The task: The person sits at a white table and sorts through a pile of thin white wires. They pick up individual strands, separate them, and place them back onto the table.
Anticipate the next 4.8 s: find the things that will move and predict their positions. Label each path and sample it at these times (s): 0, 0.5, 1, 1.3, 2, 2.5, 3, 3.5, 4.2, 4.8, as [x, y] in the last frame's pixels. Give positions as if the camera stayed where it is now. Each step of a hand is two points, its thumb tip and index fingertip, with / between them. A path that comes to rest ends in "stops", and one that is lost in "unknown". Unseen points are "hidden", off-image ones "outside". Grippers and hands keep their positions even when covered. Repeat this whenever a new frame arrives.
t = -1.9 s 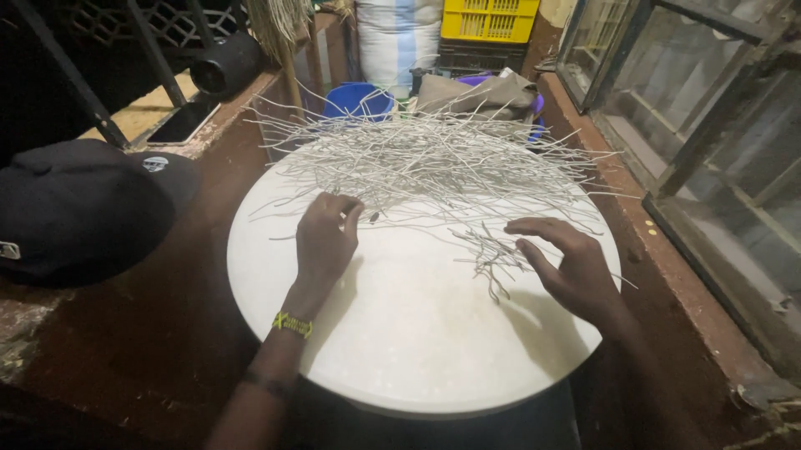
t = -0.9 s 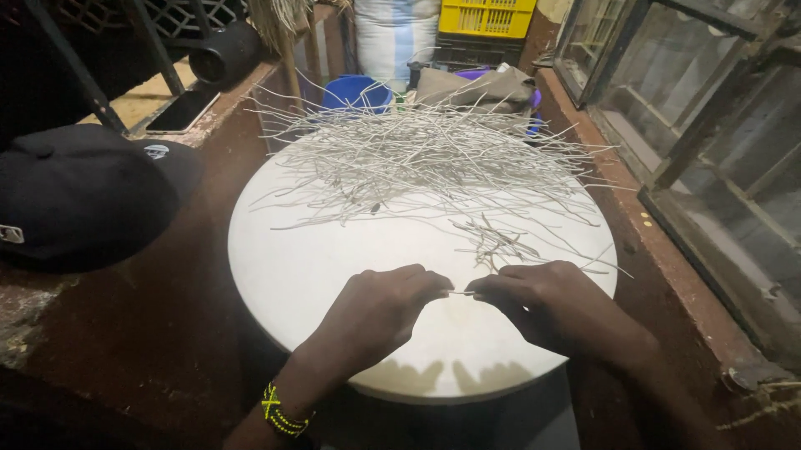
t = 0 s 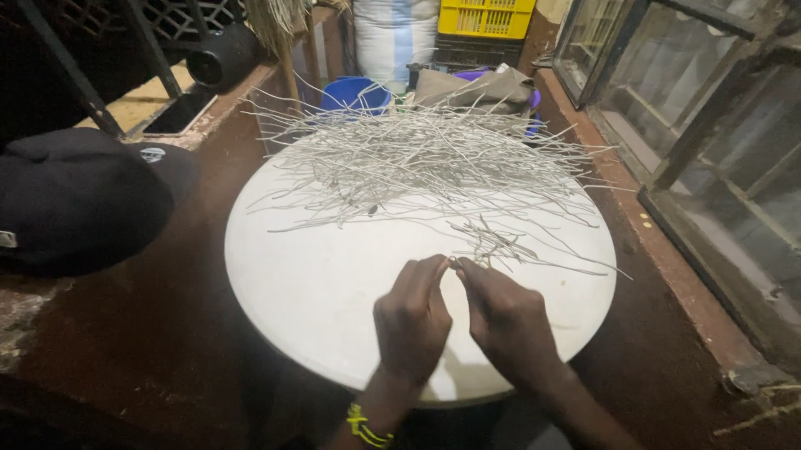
thin white wire: [452, 259] [448, 293] [480, 360] [488, 323] [453, 314] [441, 260] [456, 251] [453, 327] [452, 296] [446, 328]
left hand: [437, 268]/[446, 260] [403, 302]/[429, 300] [462, 367]/[470, 382] [476, 329]/[481, 358] [439, 317]/[433, 338] [412, 269]/[418, 272] [442, 260]/[448, 252] [406, 332]/[434, 332] [438, 298]/[447, 302] [403, 259]/[417, 261]
right hand: [466, 286]/[457, 261] [490, 293]/[454, 298] [502, 355]/[477, 362] [498, 317]/[491, 350] [473, 319]/[470, 327] [463, 271]/[454, 273] [469, 268]/[461, 256] [486, 325]/[461, 325] [470, 306]/[457, 312] [445, 343]/[441, 359]

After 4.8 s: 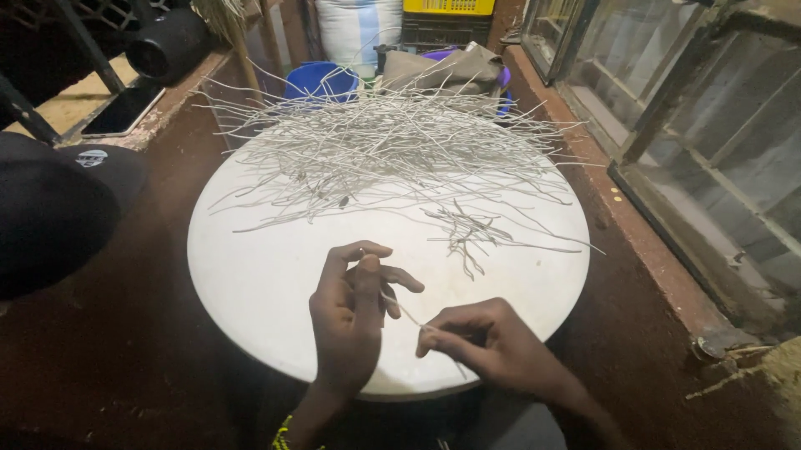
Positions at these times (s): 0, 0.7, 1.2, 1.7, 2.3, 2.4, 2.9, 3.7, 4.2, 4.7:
thin white wire: [422, 326] [334, 248] [387, 271] [425, 294] [413, 299] [410, 292] [424, 274] [423, 312] [424, 326] [418, 309]
left hand: [371, 259]/[387, 259] [266, 251]/[298, 247] [366, 253]/[346, 216] [406, 300]/[412, 294] [387, 320]/[416, 298] [382, 321]/[409, 290] [424, 293]/[422, 276] [399, 319]/[412, 325] [418, 329]/[412, 356] [405, 329]/[402, 343]
right hand: [422, 342]/[419, 358] [312, 264]/[291, 275] [414, 280]/[391, 282] [447, 296]/[425, 297] [439, 312]/[414, 295] [451, 315]/[415, 291] [443, 294]/[422, 256] [452, 309]/[433, 322] [441, 319]/[434, 345] [453, 320]/[423, 327]

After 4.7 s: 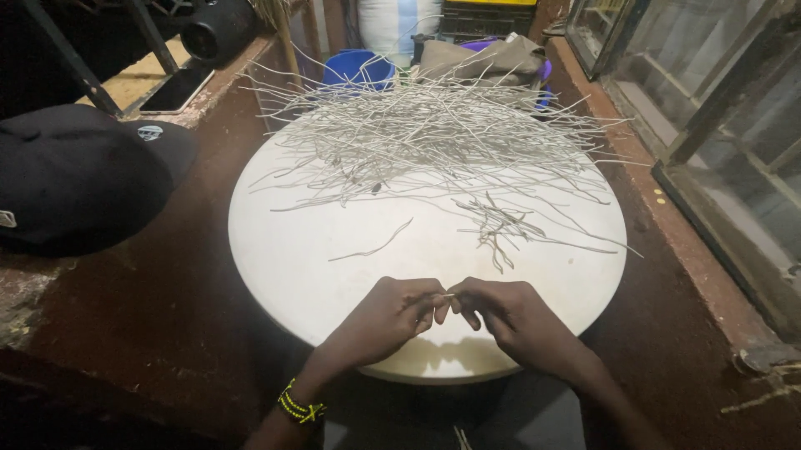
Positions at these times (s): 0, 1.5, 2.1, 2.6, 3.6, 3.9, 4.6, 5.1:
thin white wire: [448, 295] [449, 315] [437, 281] [452, 308] [446, 272] [417, 314] [451, 259] [434, 308]
left hand: [434, 313]/[431, 326] [432, 321]/[432, 338] [416, 301]/[428, 292] [422, 304]/[435, 313] [443, 262]/[432, 298] [402, 311]/[392, 331] [444, 257]/[442, 279] [411, 321]/[415, 317]
right hand: [482, 308]/[453, 313] [459, 310]/[454, 339] [452, 286]/[439, 295] [446, 303]/[469, 325] [462, 268]/[442, 275] [435, 323]/[420, 331] [466, 257]/[451, 280] [453, 318]/[441, 328]

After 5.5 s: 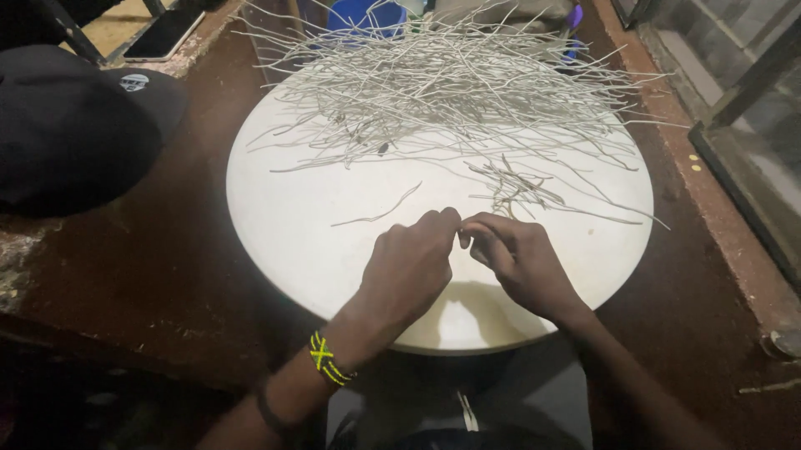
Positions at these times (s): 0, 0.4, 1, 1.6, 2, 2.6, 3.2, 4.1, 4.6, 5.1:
thin white wire: [459, 226] [466, 239] [453, 252] [475, 239] [491, 280] [483, 296] [460, 238] [468, 229] [468, 261] [483, 386]
left hand: [433, 233]/[443, 240] [453, 237]/[461, 249] [441, 254]/[427, 272] [463, 241]/[477, 254] [463, 287]/[488, 284] [450, 286]/[465, 302] [433, 249]/[443, 254] [441, 233]/[459, 239] [439, 268]/[452, 287] [464, 396]/[480, 406]
right hand: [472, 228]/[453, 237] [480, 236]/[465, 267] [469, 276]/[446, 262] [493, 236]/[470, 259] [512, 286]/[492, 312] [490, 304]/[481, 322] [472, 239]/[466, 243] [483, 233]/[460, 230] [505, 266]/[472, 273] [497, 381]/[506, 406]

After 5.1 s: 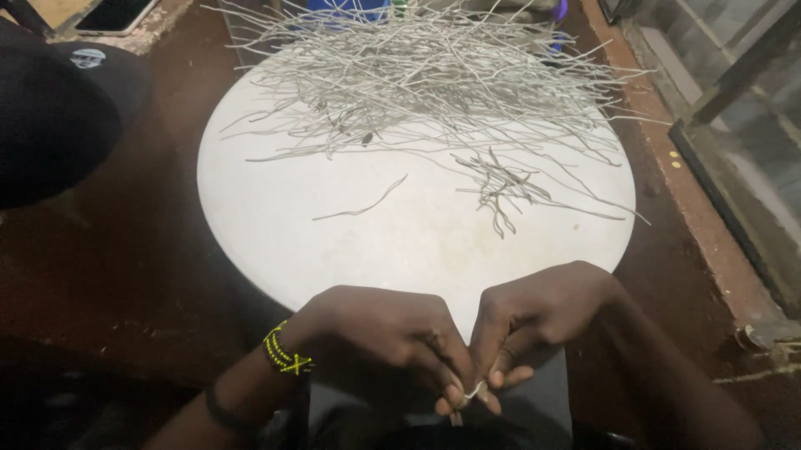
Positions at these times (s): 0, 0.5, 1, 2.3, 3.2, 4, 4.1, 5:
thin white wire: [476, 391] [450, 362] [452, 333] [477, 329] [486, 315] [507, 411] [521, 442] [475, 289]
left hand: [457, 402]/[472, 410] [429, 367]/[415, 380] [435, 337]/[428, 363] [468, 336]/[464, 337] [475, 331]/[486, 311] outside/[478, 446] outside [460, 299]/[459, 315]
right hand: [492, 387]/[499, 412] [471, 371]/[461, 406] [469, 339]/[437, 377] [539, 364]/[467, 320] [519, 342]/[487, 311] [573, 399]/[517, 404] [631, 425]/[510, 434] [496, 313]/[469, 301]

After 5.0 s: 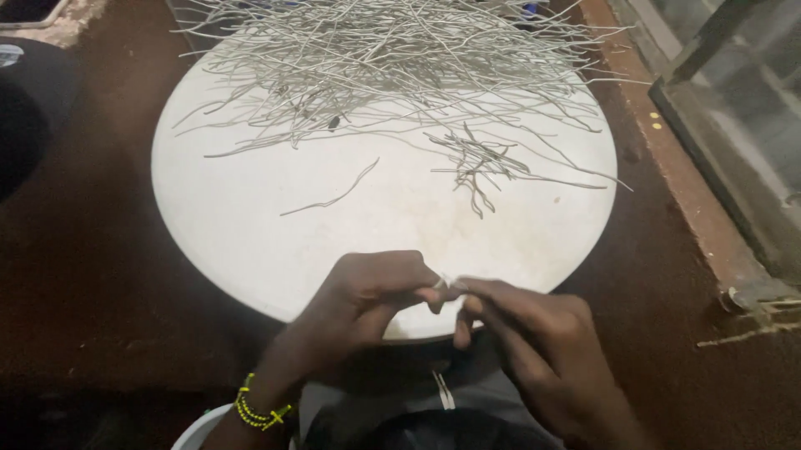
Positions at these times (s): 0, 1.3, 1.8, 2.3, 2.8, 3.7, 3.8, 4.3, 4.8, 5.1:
thin white wire: [447, 283] [435, 152] [506, 146] hidden hidden hidden hidden hidden hidden hidden
short wavy white wire: [334, 200] [334, 200] [352, 173] [380, 131] [432, 153] [519, 127] hidden hidden hidden hidden
long white wire: hidden hidden hidden hidden hidden hidden hidden [482, 162] [514, 165] [578, 161]
left hand: [430, 296]/[433, 310] [451, 122]/[456, 119] [382, 162]/[367, 145] [389, 90]/[402, 71] [432, 136]/[431, 136] [375, 127]/[389, 100] [382, 129]/[396, 81] [379, 105]/[378, 101] [367, 105]/[361, 91] [323, 123]/[316, 86]
right hand: [470, 307]/[442, 295] [437, 165]/[433, 150] [518, 135]/[516, 125] [414, 194]/[404, 149] [459, 180]/[437, 191] [537, 120]/[532, 105] [528, 125]/[526, 113] [489, 160]/[483, 142] [497, 177]/[477, 160] [601, 188]/[556, 156]

